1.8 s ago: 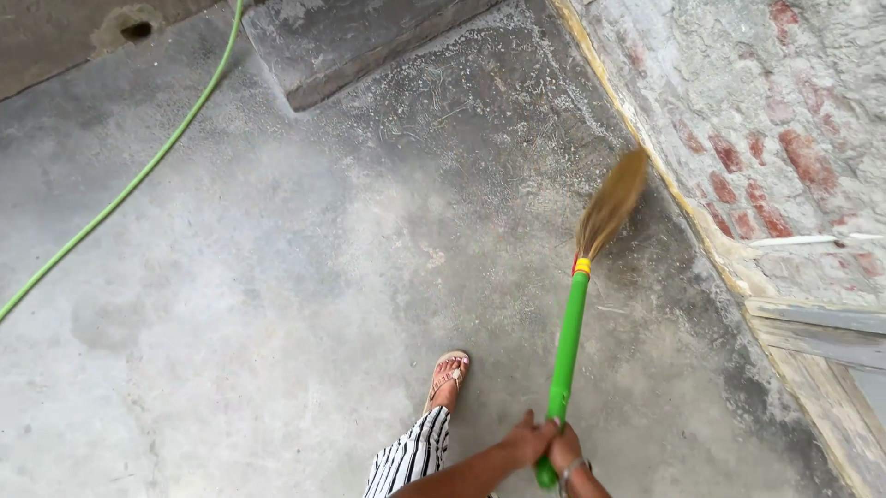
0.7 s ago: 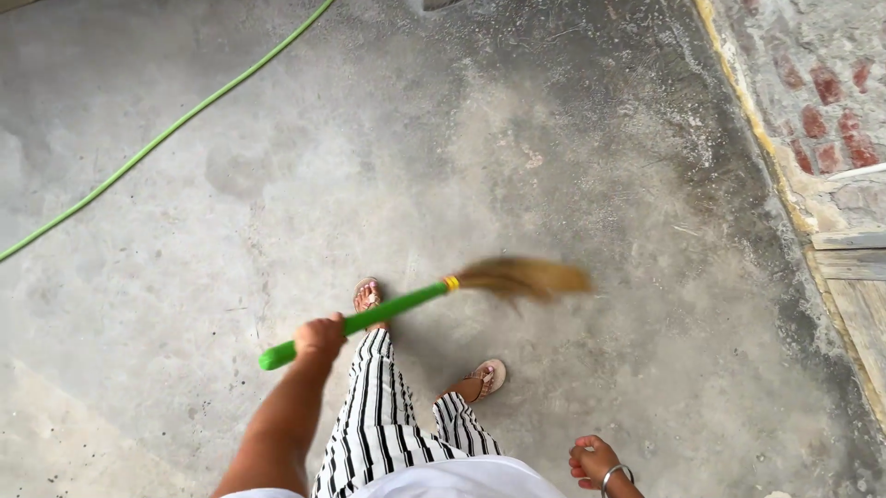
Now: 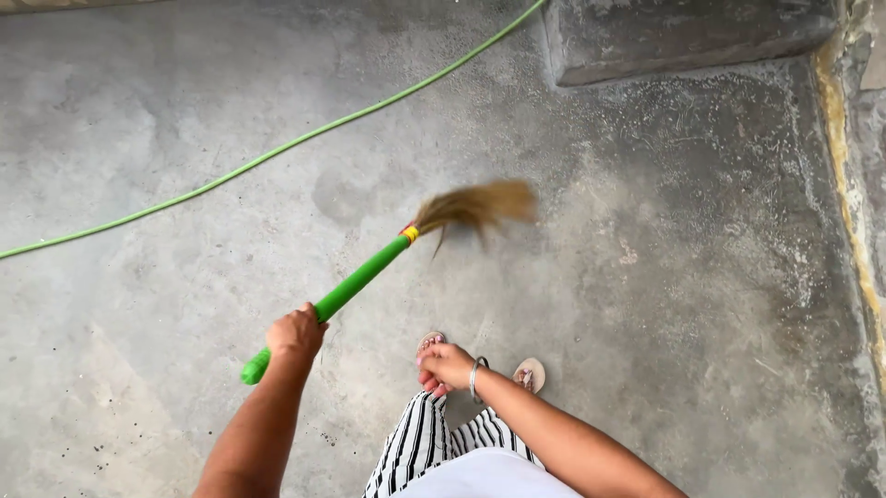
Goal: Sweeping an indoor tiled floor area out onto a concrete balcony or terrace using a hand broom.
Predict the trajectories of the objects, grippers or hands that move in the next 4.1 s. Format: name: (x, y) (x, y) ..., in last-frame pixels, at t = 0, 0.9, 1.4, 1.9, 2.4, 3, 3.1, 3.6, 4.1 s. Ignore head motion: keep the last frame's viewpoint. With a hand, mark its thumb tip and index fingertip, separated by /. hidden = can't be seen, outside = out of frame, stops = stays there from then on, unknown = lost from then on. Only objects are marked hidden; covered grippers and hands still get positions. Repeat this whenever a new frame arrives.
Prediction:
grass broom with green handle: (383, 257) (546, 263) (669, 50) (648, 190) outside (562, 48) (577, 49) (597, 24) outside
left hand: (334, 322)/(311, 317) (658, 259)/(626, 246) (773, 130)/(712, 140) (672, 182)/(649, 219) (528, 44)/(512, 48) (578, 112)/(558, 123) (590, 111)/(571, 127) (650, 82)/(622, 105) (622, 44)/(604, 66)
right hand: (421, 361)/(420, 362) (624, 272)/(621, 258) (729, 127)/(747, 126) (635, 207)/(641, 220) (516, 40)/(514, 53) (565, 143)/(578, 149) (573, 145)/(584, 151) (638, 112)/(647, 108) (626, 41)/(627, 55)

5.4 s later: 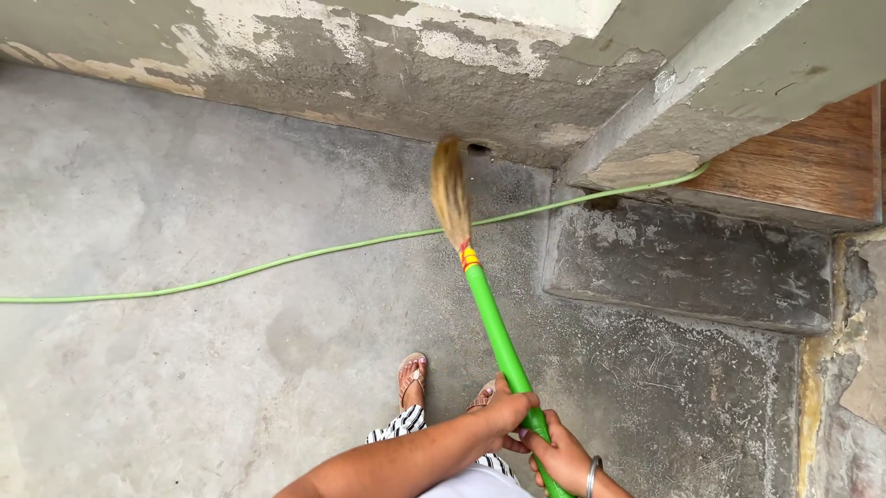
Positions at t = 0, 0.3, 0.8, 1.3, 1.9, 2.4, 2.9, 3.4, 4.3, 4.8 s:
grass broom with green handle: (482, 296) (475, 282) (546, 259) (561, 297) (500, 263) (506, 305) (565, 267) (493, 276) (506, 273) (516, 303)
left hand: (535, 398)/(512, 372) (531, 356)/(509, 345) (595, 345)/(583, 340) (603, 400)/(587, 391) (534, 338)/(512, 329) (571, 427)/(552, 414) (613, 364)/(581, 350) (528, 347)/(509, 339) (539, 361)/(523, 348) (552, 388)/(536, 357)
right hand: (523, 421)/(527, 416) (515, 378)/(528, 355) (573, 349)/(580, 342) (586, 442)/(597, 426) (522, 344)/(518, 349) (564, 432)/(572, 407) (606, 377)/(619, 361) (514, 354)/(509, 356) (517, 352)/(528, 348) (556, 427)/(568, 405)

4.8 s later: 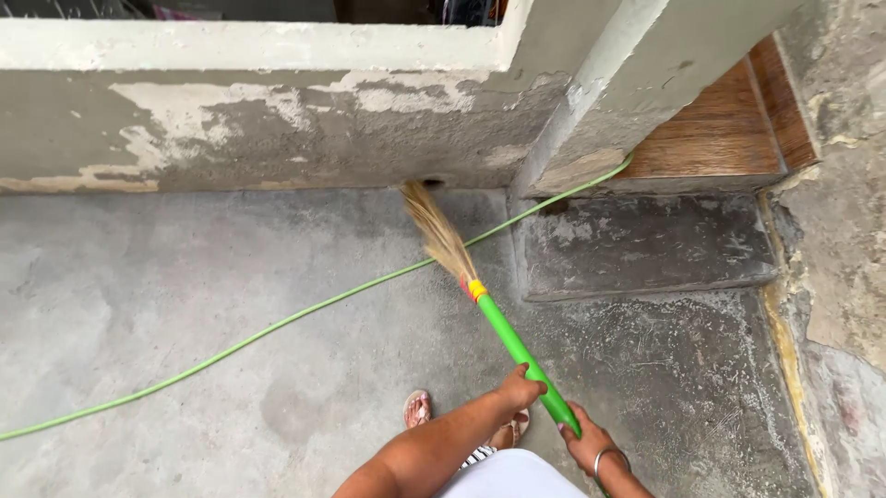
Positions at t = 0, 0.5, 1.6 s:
grass broom with green handle: (494, 315) (565, 315) outside
left hand: (546, 386)/(525, 361) (761, 455)/(780, 443) outside
right hand: (559, 422)/(565, 399) (733, 390)/(731, 351) outside

